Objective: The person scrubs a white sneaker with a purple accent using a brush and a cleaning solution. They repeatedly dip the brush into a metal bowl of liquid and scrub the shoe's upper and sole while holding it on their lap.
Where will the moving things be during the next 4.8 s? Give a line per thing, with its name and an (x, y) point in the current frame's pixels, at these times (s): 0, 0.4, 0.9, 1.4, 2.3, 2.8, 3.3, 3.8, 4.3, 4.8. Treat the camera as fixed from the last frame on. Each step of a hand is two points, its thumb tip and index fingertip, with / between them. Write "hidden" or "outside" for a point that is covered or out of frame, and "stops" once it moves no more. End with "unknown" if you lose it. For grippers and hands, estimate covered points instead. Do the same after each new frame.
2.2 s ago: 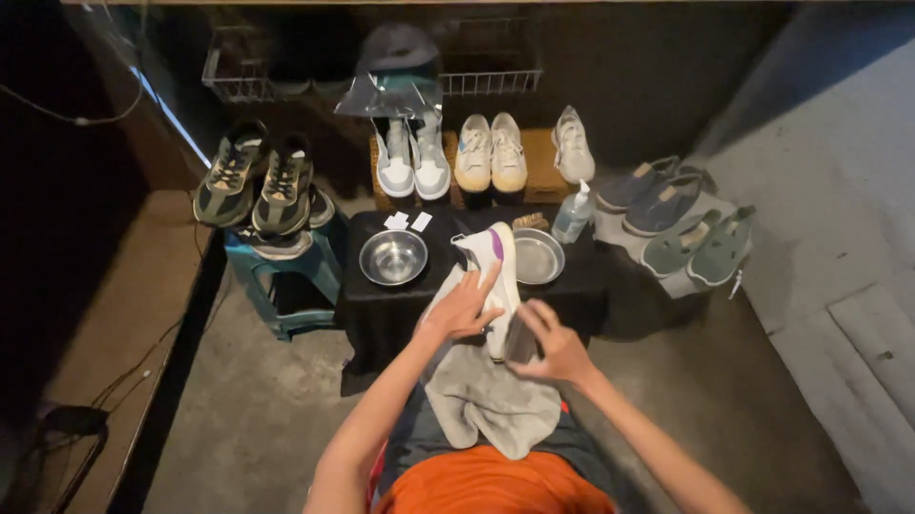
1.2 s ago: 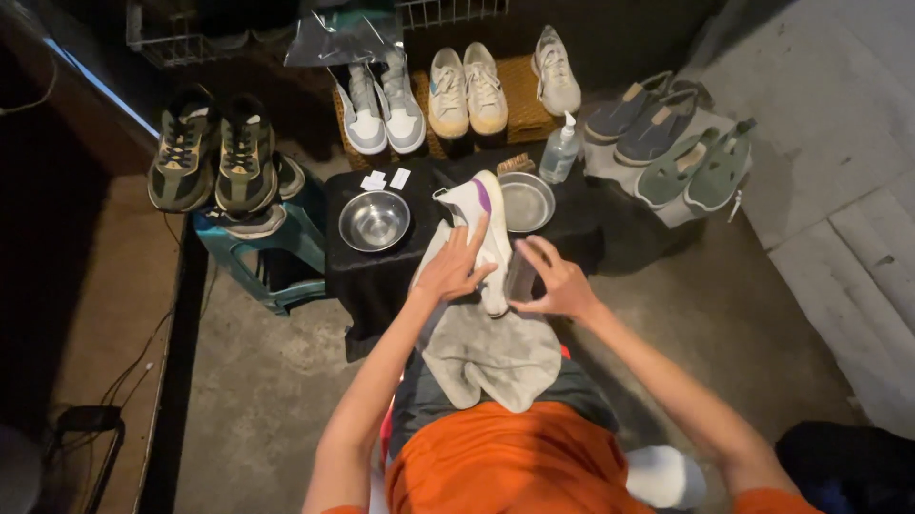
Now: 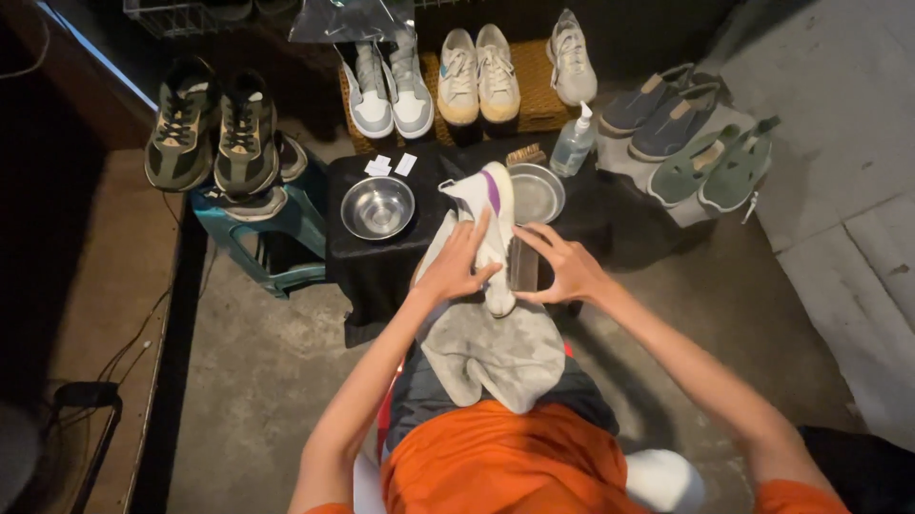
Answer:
white sneaker with purple accent: (490, 233) (482, 237) (491, 259) (490, 262) (501, 240) (511, 229) (510, 234) (509, 238) stops
dark scrubbing brush: (525, 264) (515, 283) (522, 270) (520, 224) (534, 200) (552, 178) (565, 176) (578, 171) (555, 211) (546, 243)
left hand: (501, 268)/(489, 212) (486, 204)/(447, 167) (500, 235)/(491, 191) (496, 241)/(490, 195) (497, 222)/(486, 175) (513, 218)/(507, 165) (524, 220)/(502, 164) (517, 217)/(504, 167) (526, 215)/(517, 164) (531, 231)/(529, 173)
right hand: (518, 302)/(512, 231) (511, 318)/(500, 251) (527, 299)/(497, 251) (510, 262)/(514, 190) (516, 218)/(542, 177) (527, 189)/(566, 151) (539, 175)/(587, 153) (550, 166)/(591, 155) (543, 248)/(542, 187) (552, 275)/(518, 219)

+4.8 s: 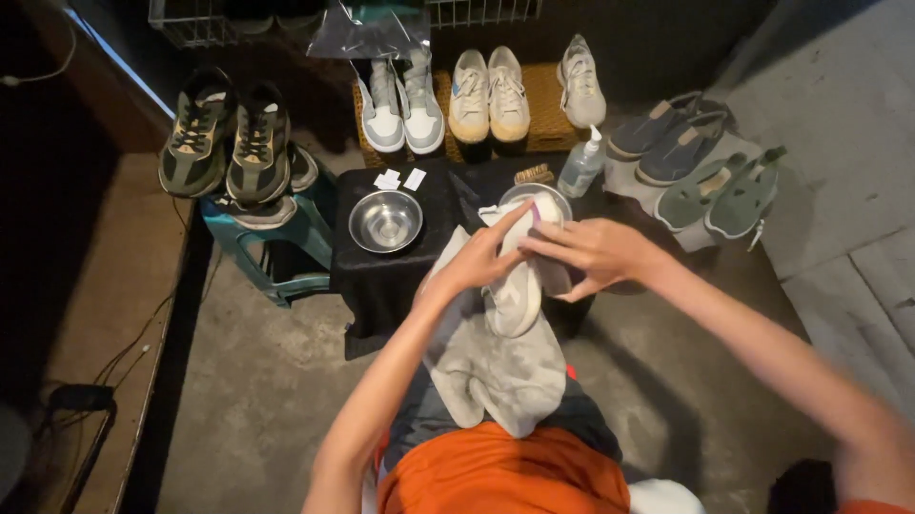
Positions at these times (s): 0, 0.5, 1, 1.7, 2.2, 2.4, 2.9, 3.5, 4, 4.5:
white sneaker with purple accent: (518, 266) (529, 254) (524, 266) (528, 274) (527, 276) (528, 276) (526, 272) (536, 259) (533, 262) (539, 257)
dark scrubbing brush: (550, 267) (579, 209) (567, 237) (562, 212) (560, 218) (560, 223) (557, 210) (565, 202) (564, 214) (574, 185)
left hand: (536, 254)/(536, 197) (542, 243)/(540, 189) (541, 265)/(520, 201) (549, 279)/(546, 222) (547, 279)/(546, 224) (549, 280)/(548, 223) (542, 267)/(538, 211) (549, 262)/(544, 209) (548, 267)/(547, 215) (544, 261)/(542, 208)
right hand: (555, 300)/(524, 243) (571, 256)/(566, 171) (564, 280)/(547, 202) (555, 254)/(530, 180) (568, 257)/(531, 195) (569, 265)/(530, 194) (550, 251)/(526, 177) (560, 248)/(543, 168) (565, 260)/(533, 189) (564, 220)/(553, 156)

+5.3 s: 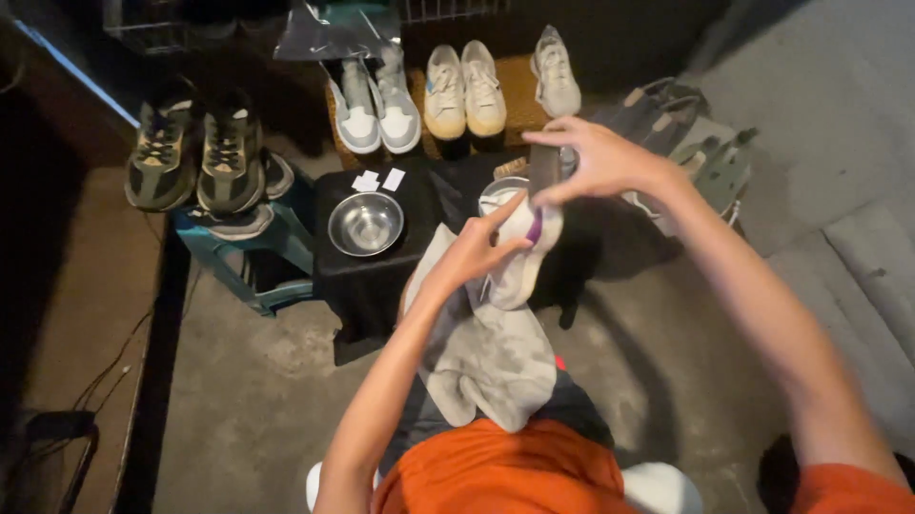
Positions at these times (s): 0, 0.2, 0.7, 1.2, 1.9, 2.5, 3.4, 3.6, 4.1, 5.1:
dark scrubbing brush: (545, 170) (546, 194) (546, 173) (551, 178) (553, 179) (552, 196) (558, 188) (560, 167) (551, 177) (550, 218)
left hand: (529, 245)/(522, 194) (527, 255)/(524, 201) (525, 249)/(520, 198) (526, 251)/(522, 199) (527, 251)/(522, 198) (521, 241)/(510, 182) (539, 253)/(538, 198) (533, 252)/(532, 199) (532, 240)/(524, 188) (521, 227)/(505, 172)
right hand: (545, 213)/(526, 138) (554, 236)/(517, 171) (541, 210)/(533, 147) (543, 213)/(527, 152) (546, 220)/(537, 145) (544, 249)/(541, 150) (563, 226)/(538, 166) (550, 199)/(545, 148) (554, 219)/(536, 139) (539, 255)/(547, 181)

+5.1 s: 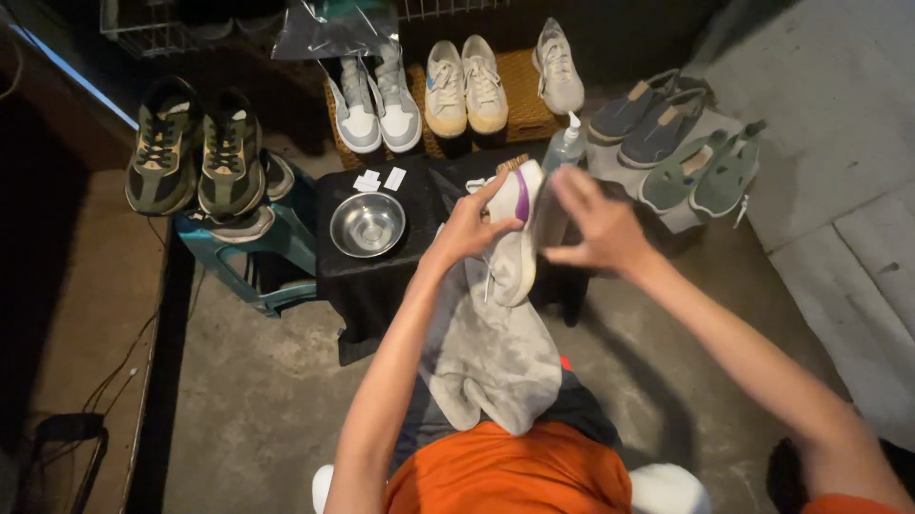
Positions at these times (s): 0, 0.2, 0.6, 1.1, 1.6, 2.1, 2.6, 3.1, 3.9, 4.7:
dark scrubbing brush: (552, 217) (549, 224) (558, 177) (559, 233) (549, 233) (549, 237) (538, 272) (553, 219) (536, 283) (539, 254)
left hand: (522, 226)/(506, 170) (522, 227)/(505, 167) (525, 232)/(516, 170) (529, 237)/(524, 176) (520, 227)/(508, 168) (522, 224)/(512, 167) (519, 221)/(508, 170) (521, 223)/(511, 166) (525, 216)/(519, 161) (528, 215)/(521, 161)
right hand: (541, 254)/(548, 179) (546, 259)/(528, 196) (547, 219)/(555, 134) (566, 265)/(534, 210) (550, 268)/(543, 215) (549, 261)/(534, 213) (538, 300)/(525, 243) (547, 250)/(548, 192) (539, 314)/(523, 253) (536, 282)/(522, 224)

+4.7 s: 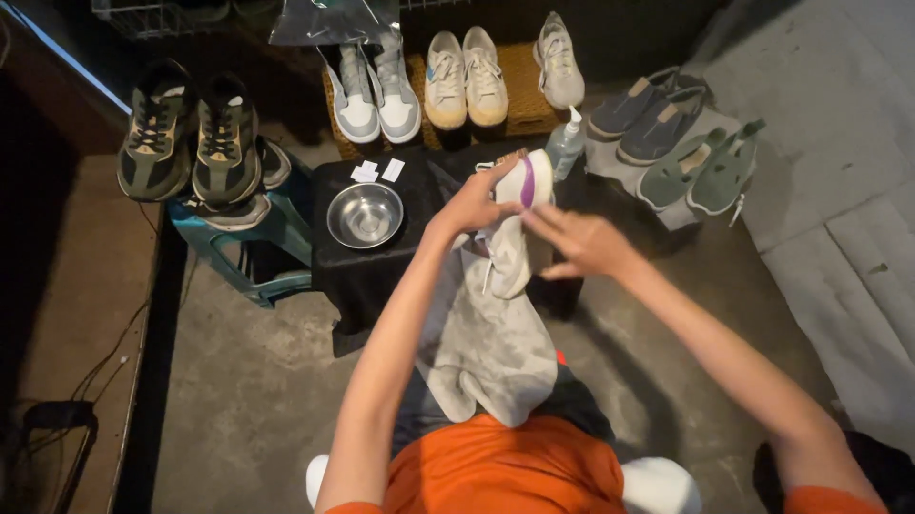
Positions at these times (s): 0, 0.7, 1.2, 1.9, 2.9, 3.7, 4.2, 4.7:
white sneaker with purple accent: (513, 224) (513, 226) (516, 234) (525, 243) (514, 227) (511, 223) (512, 214) (503, 217)
dark scrubbing brush: (539, 248) (548, 241) (561, 209) (564, 184) (548, 232) (544, 239) (529, 307) (538, 268)
left hand: (529, 209)/(524, 154) (525, 218)/(513, 155) (534, 236)/(531, 164) (537, 249)/(542, 185) (524, 219)/(513, 160) (521, 210)/(512, 157) (517, 203)/(506, 153) (507, 196)/(491, 151)
right hand: (535, 276)/(523, 217) (554, 271)/(527, 213) (554, 251)/(551, 168) (553, 226)/(541, 150) (551, 255)/(532, 212) (548, 273)/(537, 210) (540, 336)/(504, 284) (528, 297)/(545, 238)

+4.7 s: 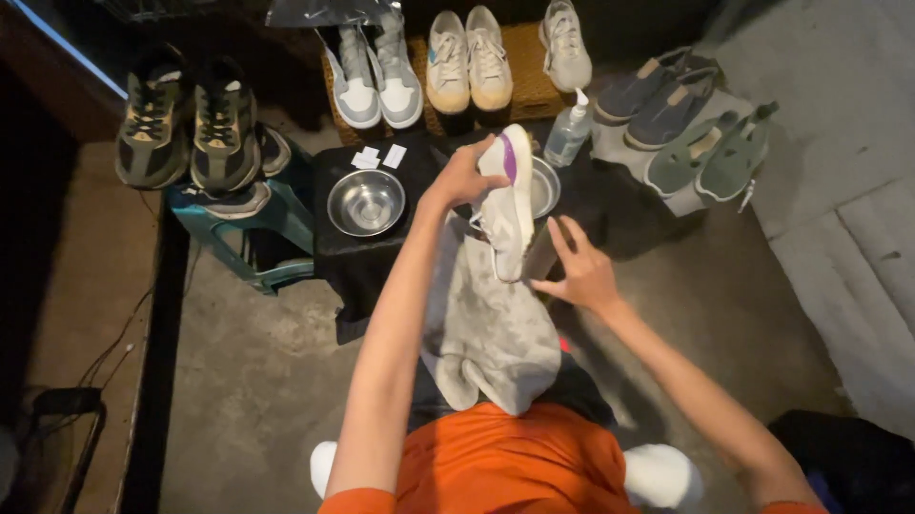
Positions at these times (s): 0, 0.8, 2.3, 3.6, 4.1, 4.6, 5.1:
white sneaker with purple accent: (505, 201) (506, 196) (519, 212) (522, 222) (527, 233) stops
dark scrubbing brush: (540, 254) (522, 296) (569, 173) (565, 202) (572, 181) (578, 164) (574, 168)
left hand: (508, 180)/(492, 134) (508, 180)/(491, 135) (536, 201)/(530, 139) (534, 222)/(535, 153) (534, 243)/(539, 178) (536, 257)/(545, 195) (553, 251)/(548, 177)
right hand: (530, 283)/(547, 224) (523, 323)/(505, 275) (557, 208)/(568, 136) (561, 243)/(549, 168) (559, 231)/(550, 139) (570, 200)/(562, 145) (568, 214)/(553, 142)

